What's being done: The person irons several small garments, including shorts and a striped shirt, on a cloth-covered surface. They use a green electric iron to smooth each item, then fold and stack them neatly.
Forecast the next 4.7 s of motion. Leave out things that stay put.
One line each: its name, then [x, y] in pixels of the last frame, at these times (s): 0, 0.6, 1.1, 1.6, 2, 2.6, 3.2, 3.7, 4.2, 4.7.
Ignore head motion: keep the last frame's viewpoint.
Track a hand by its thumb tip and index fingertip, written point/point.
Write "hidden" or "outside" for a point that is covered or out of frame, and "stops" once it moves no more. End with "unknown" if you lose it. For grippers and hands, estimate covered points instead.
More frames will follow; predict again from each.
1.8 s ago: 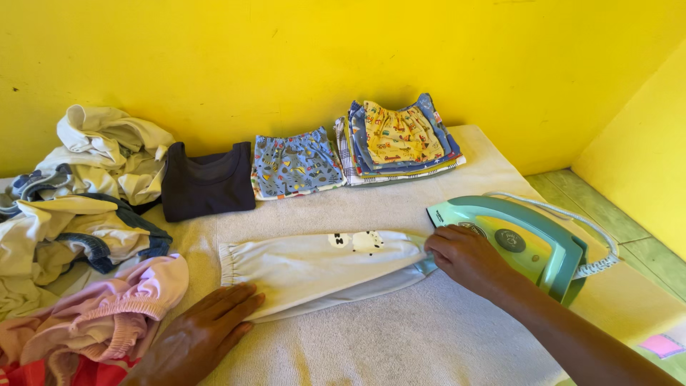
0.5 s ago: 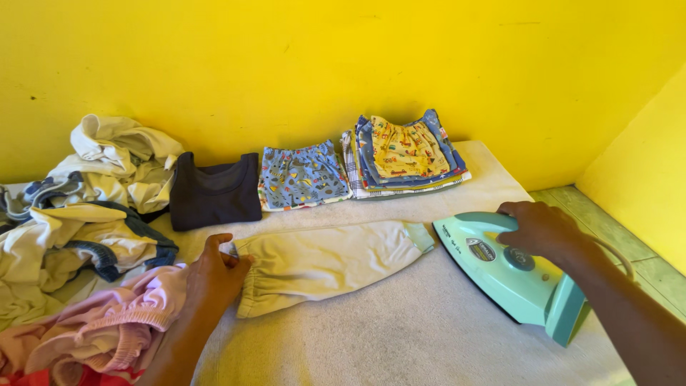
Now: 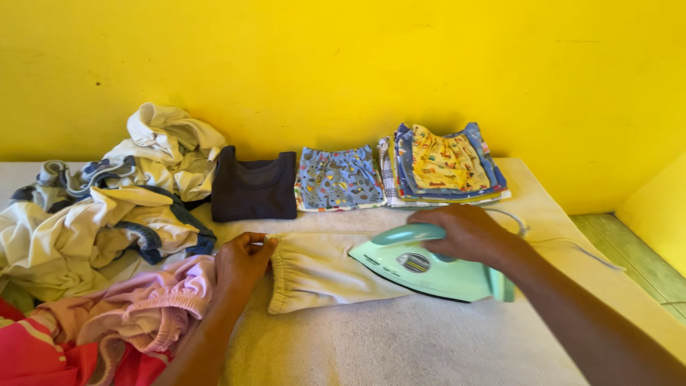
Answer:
green electric iron: [431, 264] [384, 249] [368, 251] [367, 258] [435, 264] [353, 274] [356, 273] [410, 281] [378, 284] [373, 288]
small white baby pants: [334, 272] [304, 268] stops
left hand: [275, 240]/[267, 241] [282, 264]/[264, 241] [285, 303]/[279, 276] [266, 295]/[278, 280] [269, 304]/[276, 294] [271, 298]/[268, 290] [268, 290]/[261, 275] [264, 288]/[262, 280] stops
right hand: [426, 248]/[411, 223] [380, 234]/[364, 211] [369, 232]/[352, 210] [370, 242]/[355, 222] [431, 249]/[412, 227] [356, 254]/[341, 231] [357, 256]/[346, 231] [409, 265]/[387, 239] [374, 268]/[355, 248] [372, 266]/[356, 240]

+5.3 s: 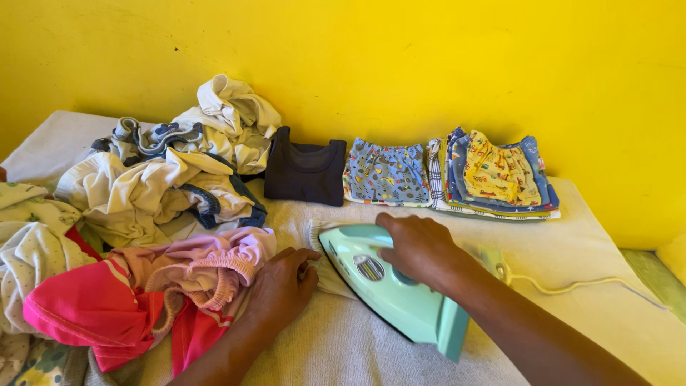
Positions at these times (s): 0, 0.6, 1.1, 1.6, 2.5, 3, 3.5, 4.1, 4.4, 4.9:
green electric iron: [388, 285] [533, 304] [569, 307] [606, 244] [622, 262] stops
small white baby pants: [332, 273] [332, 273] [332, 273] [332, 273] [395, 269] [377, 267] [376, 265] [426, 274] [438, 273] [443, 280]
left hand: [312, 270]/[315, 256] [401, 273]/[380, 235] [399, 276]/[378, 232] [396, 282]/[377, 236] [327, 257]/[308, 211] [329, 253]/[310, 208] [348, 246]/[328, 195] [420, 242]/[423, 211] [413, 259]/[404, 228] [435, 284]/[435, 251]
right hand: [381, 257]/[382, 230] [527, 271]/[528, 245] [571, 275]/[575, 249] [631, 255]/[656, 264] [488, 267]/[499, 265] [424, 254]/[433, 249] [407, 275]/[402, 268] [441, 270]/[446, 258] [465, 263]/[466, 240] [604, 283]/[642, 279]

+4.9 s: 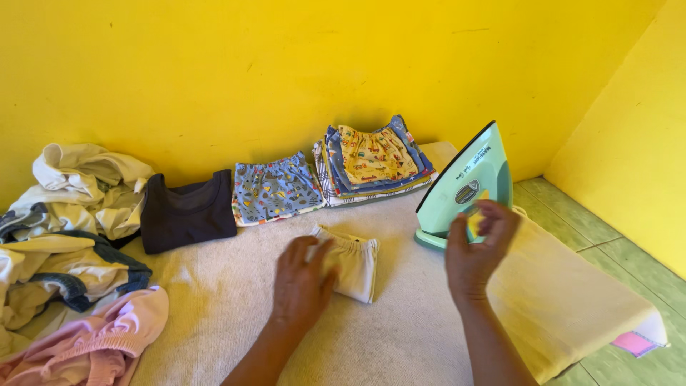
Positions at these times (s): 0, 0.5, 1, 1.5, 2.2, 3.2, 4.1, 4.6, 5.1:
green electric iron: [467, 191] [445, 191] [353, 262] [351, 272] [408, 272] [494, 235] stops
small white baby pants: [347, 264] [347, 264] [347, 264] [347, 264] [347, 264] [342, 264] [284, 181] stops
blue and white striped shorts: [80, 268] [80, 268] [80, 268] [80, 268] [80, 268] [80, 268] [80, 268] [80, 268] [39, 275]
left hand: [335, 270]/[327, 240] [303, 267]/[296, 239] [287, 266]/[277, 242] [283, 267]/[271, 247] [287, 265]/[279, 250] [327, 248]/[318, 246] [264, 179]/[245, 172] [196, 210]/[179, 185] outside
right hand: [458, 218]/[478, 204] [454, 203]/[465, 198] [365, 244]/[363, 218] [368, 258]/[360, 232] [424, 252]/[418, 233] [449, 229]/[459, 218] [309, 173]/[306, 146] [292, 171]/[283, 145] [70, 284]/[51, 258]

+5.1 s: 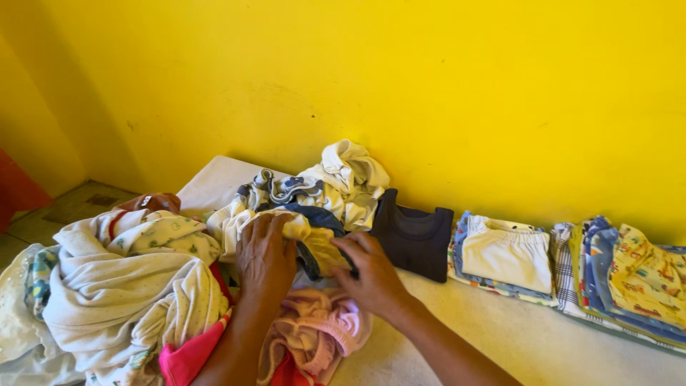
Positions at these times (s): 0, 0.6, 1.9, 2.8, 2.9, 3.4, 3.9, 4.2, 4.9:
blue and white striped shorts: [309, 241] [368, 232] outside outside outside outside outside outside outside
left hand: [293, 244]/[288, 214] [353, 243]/[349, 222] [508, 321]/[534, 324] [611, 197]/[597, 186] [614, 196]/[603, 189] outside/[678, 214] [436, 365]/[432, 338] outside [554, 268]/[536, 256]
right hand: [338, 272]/[336, 245] [413, 224]/[399, 227] outside outside outside outside outside outside outside

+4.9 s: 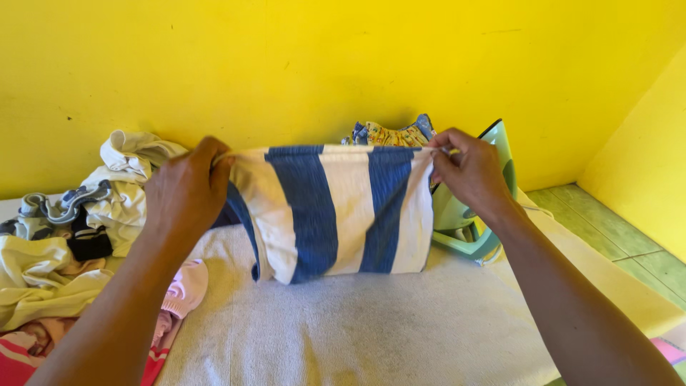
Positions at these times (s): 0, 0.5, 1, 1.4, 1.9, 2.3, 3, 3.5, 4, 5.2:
green electric iron: [477, 204] [477, 204] [477, 204] [477, 204] [477, 204] [477, 204] [477, 204] [477, 204] [381, 220] [374, 221]
blue and white striped shorts: [332, 211] [336, 269] [340, 281] [338, 272] [337, 270] [334, 268] [331, 275] stops
left hand: [231, 156]/[221, 154] [241, 346]/[252, 332] [267, 234]/[258, 219] [257, 228]/[256, 230] [253, 228]/[249, 233] [252, 228]/[248, 230] [257, 243]/[220, 216] [261, 249]/[222, 218] [258, 245]/[224, 222] [253, 248]/[225, 228]
right hand: [434, 154]/[428, 149] [445, 288]/[438, 284] [381, 214]/[381, 210] [385, 202]/[386, 205] [387, 204]/[382, 197] [381, 197]/[383, 194] [362, 224]/[370, 203] [482, 220]/[505, 213] [392, 208]/[393, 184] [376, 209]/[369, 191]

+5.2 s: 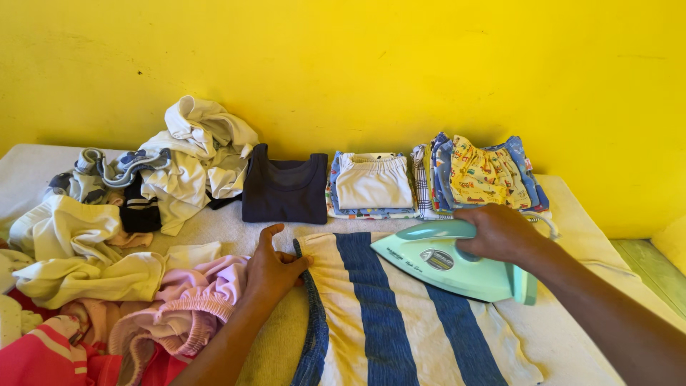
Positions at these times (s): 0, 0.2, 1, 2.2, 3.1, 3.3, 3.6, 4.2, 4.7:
green electric iron: [452, 261] [397, 255] [389, 263] [491, 301] [440, 327] [418, 324] [523, 349] [457, 353] [438, 370]
blue and white striped shorts: [402, 316] [402, 316] [402, 316] [402, 316] [402, 316] [402, 316] [402, 316] [381, 306] [383, 308]
left hand: [309, 260]/[281, 229] [309, 261]/[280, 231] [311, 280]/[281, 241] [316, 301]/[286, 248] [314, 332]/[291, 270] [321, 363]/[299, 300] outside/[302, 346] [268, 378]/[265, 370] outside/[279, 351]
right hand: [456, 246]/[449, 222] [406, 242]/[400, 218] [401, 250]/[393, 230] [490, 283]/[489, 271] [451, 310]/[445, 293] [434, 306]/[423, 287] [527, 335]/[529, 317] [465, 338]/[455, 313] [450, 353]/[440, 329]

